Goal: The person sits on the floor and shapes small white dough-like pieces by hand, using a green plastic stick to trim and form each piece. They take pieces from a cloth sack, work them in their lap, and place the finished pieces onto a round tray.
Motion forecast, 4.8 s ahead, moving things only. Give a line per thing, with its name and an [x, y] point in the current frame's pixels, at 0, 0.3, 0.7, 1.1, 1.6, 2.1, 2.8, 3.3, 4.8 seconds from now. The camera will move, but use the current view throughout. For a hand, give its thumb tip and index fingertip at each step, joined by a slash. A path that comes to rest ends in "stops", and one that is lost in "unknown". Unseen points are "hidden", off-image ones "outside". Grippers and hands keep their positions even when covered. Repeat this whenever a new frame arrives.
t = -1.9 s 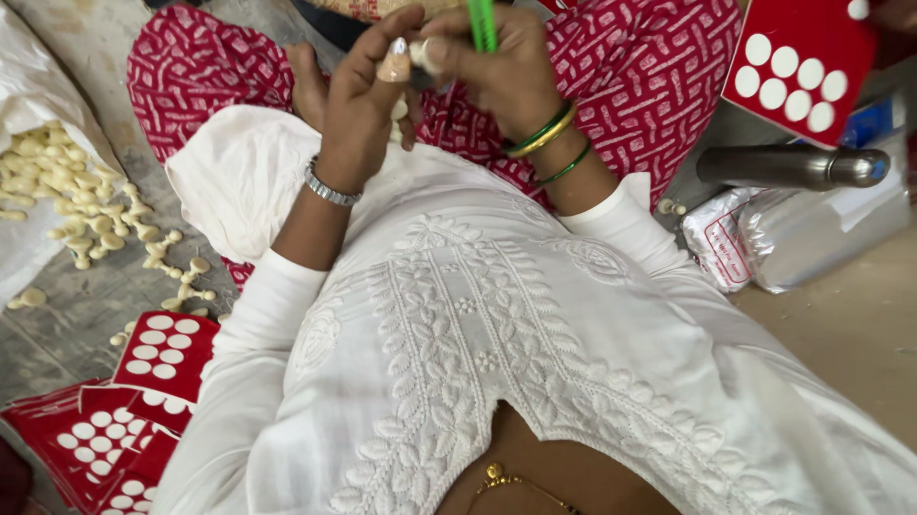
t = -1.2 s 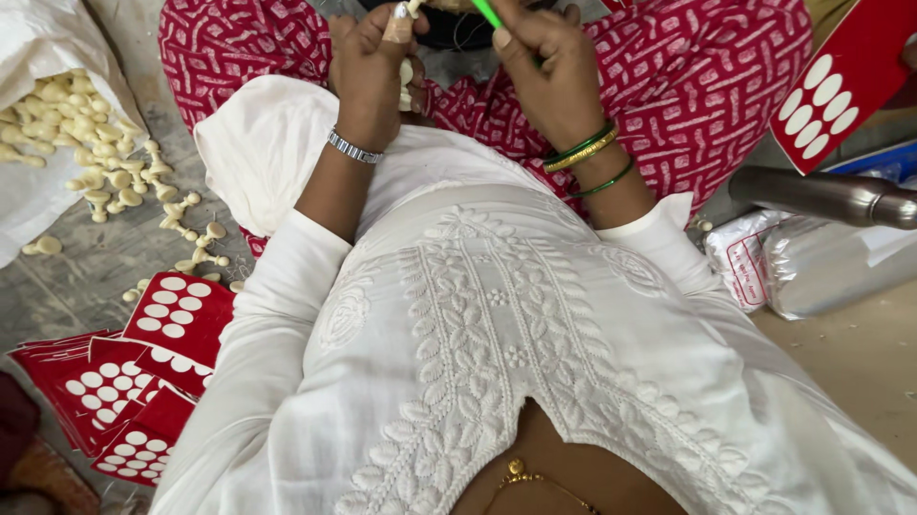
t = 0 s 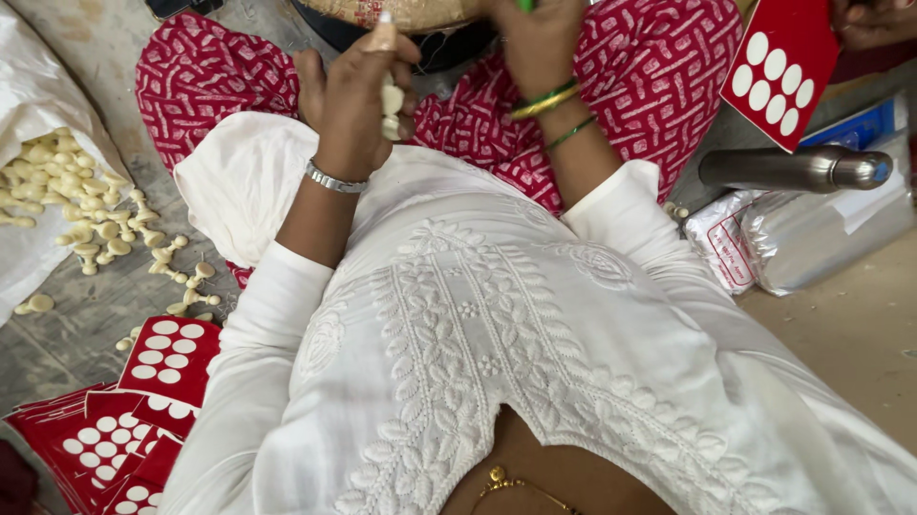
green plastic cutter: [526, 4] [508, 20] [483, 42] [456, 66] [449, 65] [442, 63] [454, 61] [442, 69] [435, 3]
small bunch of cream chess pawns: [391, 110] [382, 114] [386, 111] [412, 112] [397, 117] [382, 121] [363, 114] [361, 117] hidden
cream chess pawn: hidden hidden hidden [401, 83] [428, 50] hidden hidden [362, 69] [425, 16]
left hand: [383, 38]/[408, 61] [332, 43]/[388, 69] [339, 44]/[393, 60] [364, 40]/[403, 49] [416, 53]/[425, 64] [382, 55]/[390, 79] [371, 68]/[385, 69] [368, 55]/[380, 70] [411, 28]/[420, 19]

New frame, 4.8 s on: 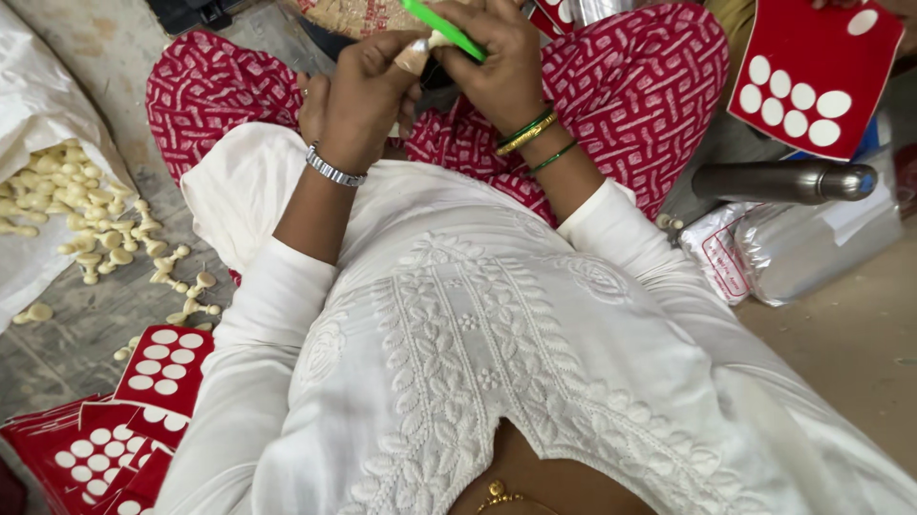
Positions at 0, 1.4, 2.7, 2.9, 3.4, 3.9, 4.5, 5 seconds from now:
green plastic cutter: [444, 29] [479, 66] [444, 86] [439, 88] [448, 88] [439, 81] [434, 78] [436, 69]
cream chess pawn: hidden hidden [377, 85] [378, 86] [378, 88] [373, 78] [372, 76] [367, 67]
left hand: [421, 52]/[430, 43] [393, 53]/[376, 70] [388, 87]/[375, 84] [389, 89]/[374, 87] [388, 89]/[374, 90] [383, 77]/[371, 85] [383, 79]/[368, 79] [377, 70]/[363, 71]
right hand: [439, 47]/[431, 2] [430, 68]/[441, 72] [464, 96]/[447, 72] [461, 103]/[446, 78] [461, 99]/[450, 84] [451, 92]/[439, 76] [451, 94]/[437, 68] [445, 76]/[433, 63]

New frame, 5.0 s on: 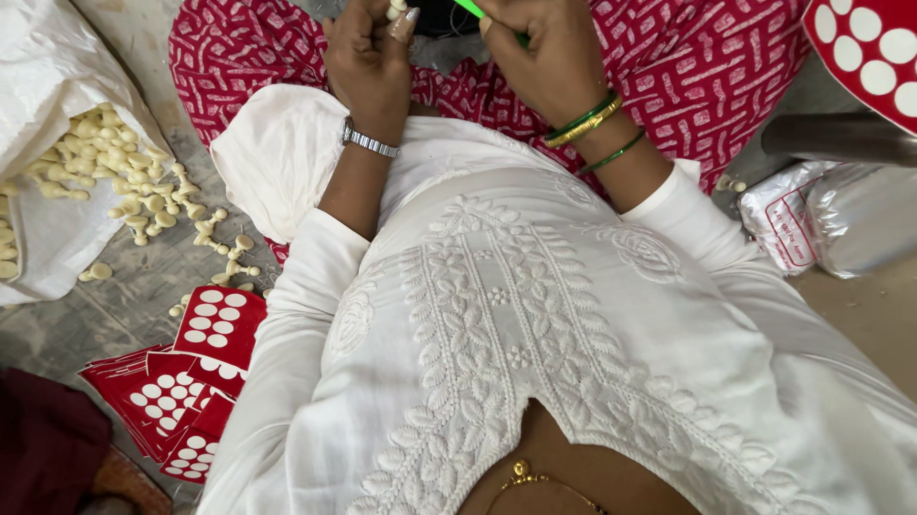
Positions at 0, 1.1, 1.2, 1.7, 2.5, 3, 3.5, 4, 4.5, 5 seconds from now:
green plastic cutter: [471, 9] [474, 19] [472, 21] outside outside outside outside outside outside outside
cream chess pawn: [397, 9] [400, 14] [399, 15] [432, 3] [472, 29] outside outside outside outside outside
left hand: [408, 12]/[392, 14] [410, 17]/[397, 23] [411, 18]/[396, 22] [427, 33]/[409, 17] [442, 61]/[438, 36] [403, 20]/outside outside outside [468, 2]/outside [496, 2]/outside
right hand: [482, 16]/[468, 1] [485, 25]/[491, 34] [481, 30]/[467, 9] [479, 2]/[477, 10] [479, 22]/[459, 17] [466, 1]/outside outside outside outside outside

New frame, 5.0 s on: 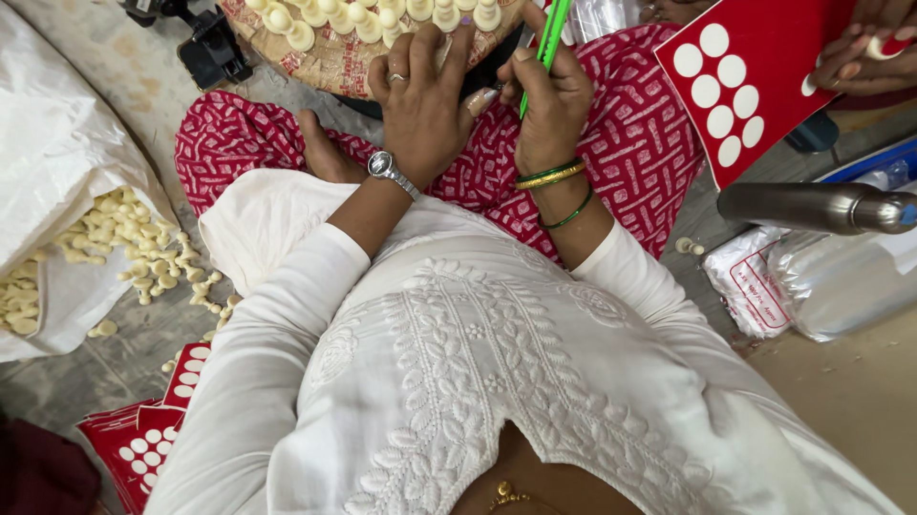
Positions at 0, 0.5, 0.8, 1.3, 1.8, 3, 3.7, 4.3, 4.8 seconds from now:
green plastic cutter: [549, 43] outside outside [539, 4] [543, 18] [528, 52] [531, 52] hidden hidden
large handful of cream chess pawns: hidden hidden hidden hidden [175, 246] [158, 251] [97, 278] [93, 255] [78, 248]
left hand: [485, 93]/[464, 20] [488, 97]/[470, 24] [275, 150]/[262, 122] [238, 240]/[182, 248] [221, 222]/[175, 224] [196, 235]/[182, 248] [121, 251]/[106, 250] [96, 241]/[88, 245] [79, 233]/[78, 238]
right hand: [522, 51]/[528, 12] [519, 24]/outside [529, 27]/outside [515, 31]/[504, 10] [523, 39]/[515, 20] [511, 65]/[506, 43] [513, 64]/[510, 43] [530, 40]/[527, 65] [516, 36]/[509, 62]

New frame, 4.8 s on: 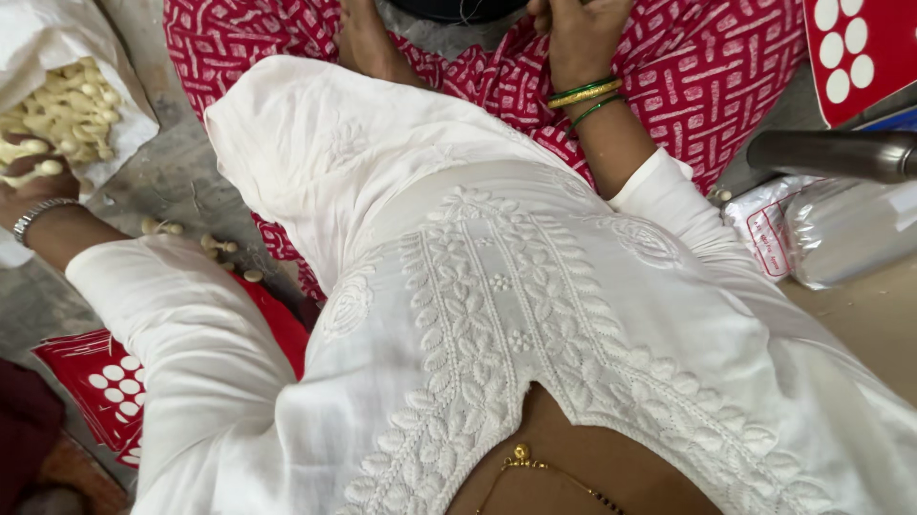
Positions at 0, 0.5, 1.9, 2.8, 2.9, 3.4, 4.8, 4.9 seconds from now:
green plastic cutter: hidden hidden [539, 18] [533, 23] [552, 21] [538, 20] [480, 55] [478, 52]
large handful of cream chess pawns: [29, 160] hidden [458, 71] [436, 47] [423, 39] [431, 62] [414, 115] [415, 112]
cream chess pawn: hidden hidden [465, 29] [469, 32] [470, 32] [472, 33] [414, 57] [415, 53]
right hand: outside outside [485, 8]/[489, 17] [489, 15]/[492, 20] [501, 14]/[502, 25] [489, 17]/[490, 27] [495, 66]/[501, 72] [496, 64]/[500, 65]

